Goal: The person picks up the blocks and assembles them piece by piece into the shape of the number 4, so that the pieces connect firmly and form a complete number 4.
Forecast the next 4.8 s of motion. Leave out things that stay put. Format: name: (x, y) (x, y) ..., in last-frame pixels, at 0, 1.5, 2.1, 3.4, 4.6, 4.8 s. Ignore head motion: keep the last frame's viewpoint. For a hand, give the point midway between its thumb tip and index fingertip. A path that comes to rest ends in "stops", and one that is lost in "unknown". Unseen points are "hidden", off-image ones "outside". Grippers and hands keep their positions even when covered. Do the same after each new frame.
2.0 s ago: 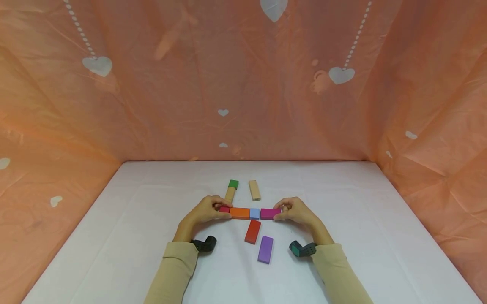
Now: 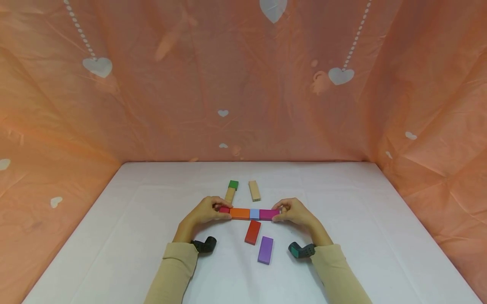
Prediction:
right hand: (270, 216) (271, 208) (265, 201) (255, 188) stops

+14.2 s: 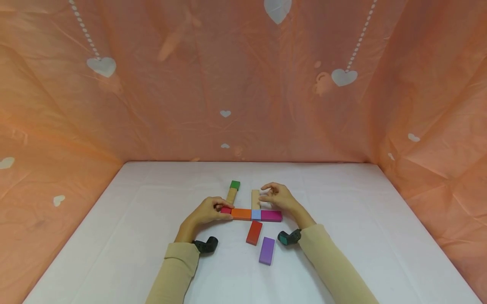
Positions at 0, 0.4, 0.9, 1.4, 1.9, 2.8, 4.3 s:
right hand: (258, 195) (258, 197) (258, 202) (258, 206) (256, 215) (251, 229) (249, 237)

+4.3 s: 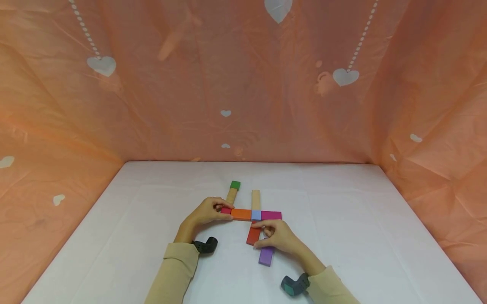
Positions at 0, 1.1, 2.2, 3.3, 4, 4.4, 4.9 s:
right hand: (249, 238) (251, 236) (252, 236) (252, 234) (253, 234) (257, 236) (261, 242)

